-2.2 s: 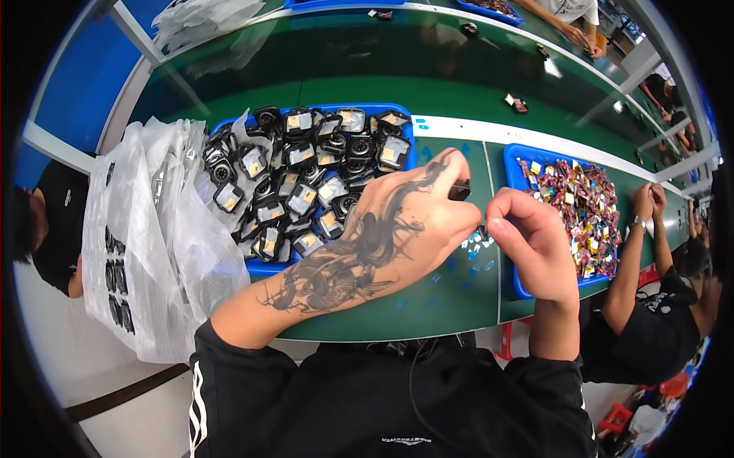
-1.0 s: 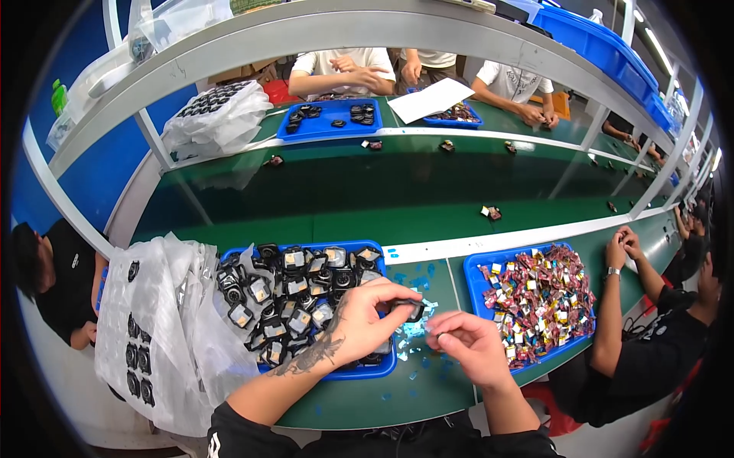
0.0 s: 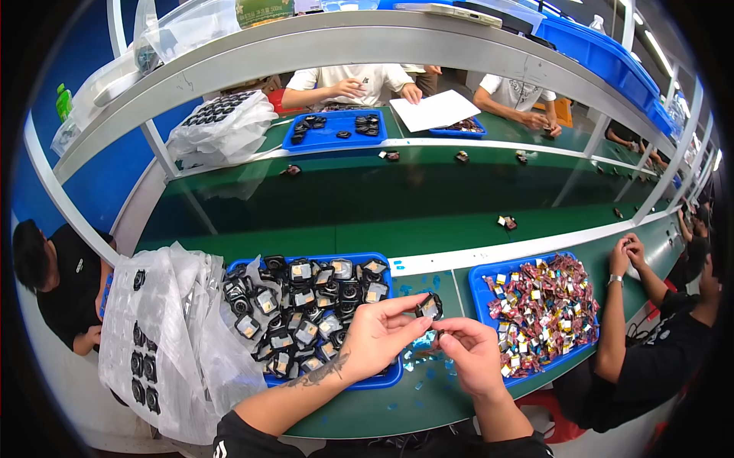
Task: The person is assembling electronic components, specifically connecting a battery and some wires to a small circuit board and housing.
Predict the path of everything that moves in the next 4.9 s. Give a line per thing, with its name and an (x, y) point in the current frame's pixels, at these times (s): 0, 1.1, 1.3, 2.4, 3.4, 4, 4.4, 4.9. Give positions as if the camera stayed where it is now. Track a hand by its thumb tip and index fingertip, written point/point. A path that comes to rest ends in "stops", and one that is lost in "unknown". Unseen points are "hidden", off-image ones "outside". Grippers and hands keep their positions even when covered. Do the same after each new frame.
black plastic housing: (429, 308) (440, 308) (440, 309) (439, 324) (440, 330) stops
left hand: (424, 323)/(427, 297) (429, 329)/(439, 299) (429, 329)/(440, 301) (427, 335)/(438, 317) (427, 339)/(435, 324) stops
right hand: (440, 339)/(434, 324) (443, 327)/(448, 321) (442, 325)/(446, 322) (429, 333)/(436, 308) (429, 336)/(438, 314) stops

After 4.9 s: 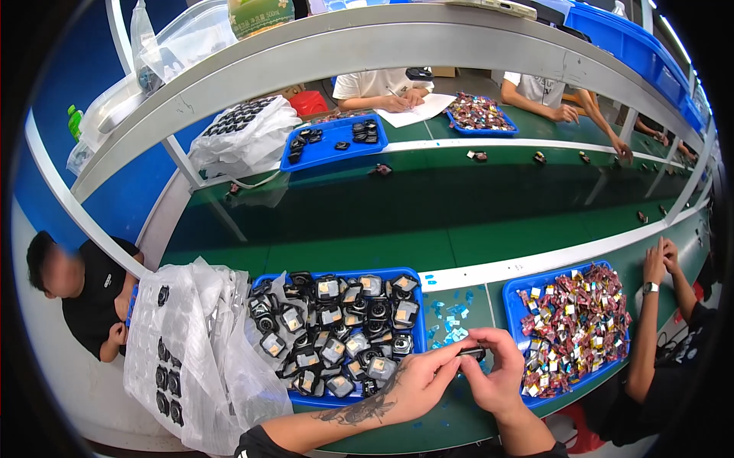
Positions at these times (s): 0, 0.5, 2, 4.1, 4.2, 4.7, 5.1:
black plastic housing: (473, 353) (474, 352) (471, 326) (479, 256) stops
red circuit board with battery and wires: hidden hidden (464, 366) (478, 251) stops
black plastic housing: hidden hidden hidden (406, 300) (414, 304) (441, 337) (439, 325)
left hand: (455, 363)/(467, 343) (456, 363)/(468, 344) (451, 358)/(478, 338) (402, 322)/(397, 314) (410, 327)/(403, 320) (445, 331)/(442, 310) (446, 329)/(444, 313)
right hand: (461, 359)/(474, 335) (461, 358)/(476, 333) (484, 351)/(482, 342) (439, 258)/(431, 270) (436, 270)/(427, 279) (478, 310)/(474, 304) (527, 302)/(535, 293)

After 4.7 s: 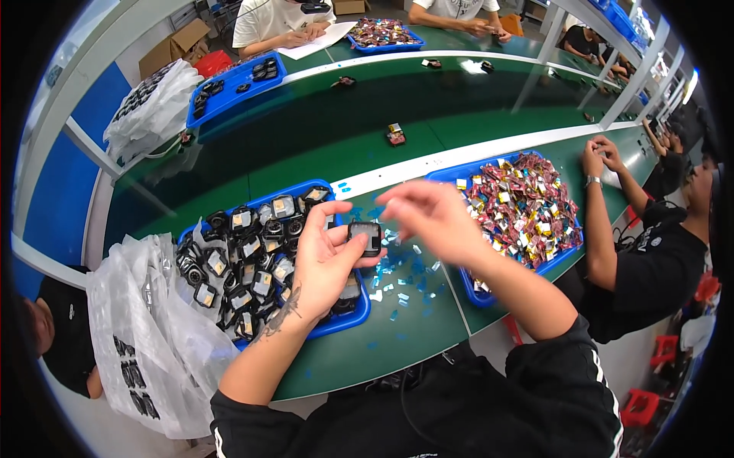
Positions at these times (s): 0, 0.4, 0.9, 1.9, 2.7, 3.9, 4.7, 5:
black plastic housing: (365, 238) (359, 226) (353, 224) (380, 240) (368, 232) (369, 230) (391, 221) (395, 220)
red circuit board with battery and wires: hidden (454, 192) (457, 183) (414, 262) (393, 250) (401, 252) (392, 266) (395, 257)
left hand: (366, 230)/(359, 210) (367, 228)/(362, 213) (360, 224)/(355, 204) (406, 278)/(416, 250) (399, 263)/(395, 253) (387, 245)/(382, 210) (387, 246)/(387, 212) (386, 245)/(391, 214)
right hand: (398, 203)/(393, 198) (460, 198)/(467, 188) (463, 191)/(459, 178) (421, 259)/(429, 242) (407, 244)/(408, 234) (424, 234)/(423, 225) (397, 237)/(400, 230) (399, 237)/(402, 233)

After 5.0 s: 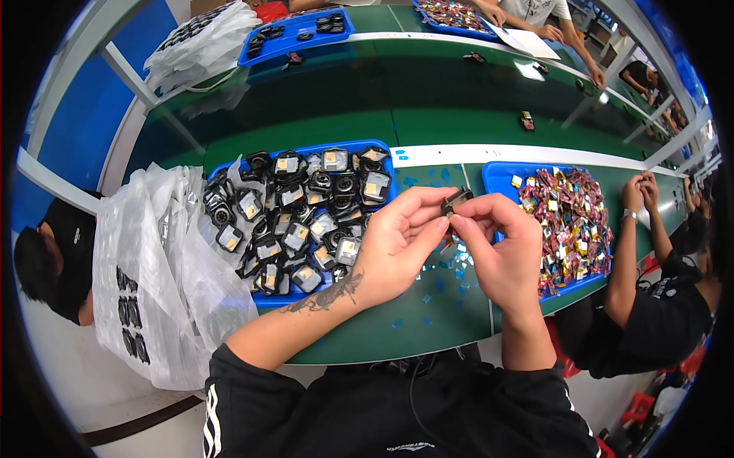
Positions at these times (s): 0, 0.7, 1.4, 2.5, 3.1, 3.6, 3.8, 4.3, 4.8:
black plastic housing: (456, 200) (463, 207) (455, 203) (457, 220) (458, 227) (442, 121) (445, 127) (484, 127) (484, 127)
red circuit board with battery and wires: (448, 238) (458, 243) (461, 237) (464, 247) (462, 239) (435, 127) (439, 130) (479, 125) (479, 125)
black plastic housing: hidden hidden hidden hidden hidden hidden hidden (383, 177) (413, 201)
left hand: (443, 224)/(453, 193) (445, 230)/(455, 199) (437, 211)/(443, 184) (454, 244)/(462, 225) (451, 243)/(463, 209) (334, 174)/(337, 157) (336, 175)/(334, 152) (384, 170)/(385, 152) (412, 185)/(423, 172)
right hand: (457, 218)/(461, 215) (462, 223)/(467, 223) (468, 211)/(486, 194) (466, 243)/(481, 223) (459, 239)/(481, 214) (445, 132)/(451, 113) (446, 131)/(454, 118) (401, 179)/(400, 182) (522, 210)/(524, 205)

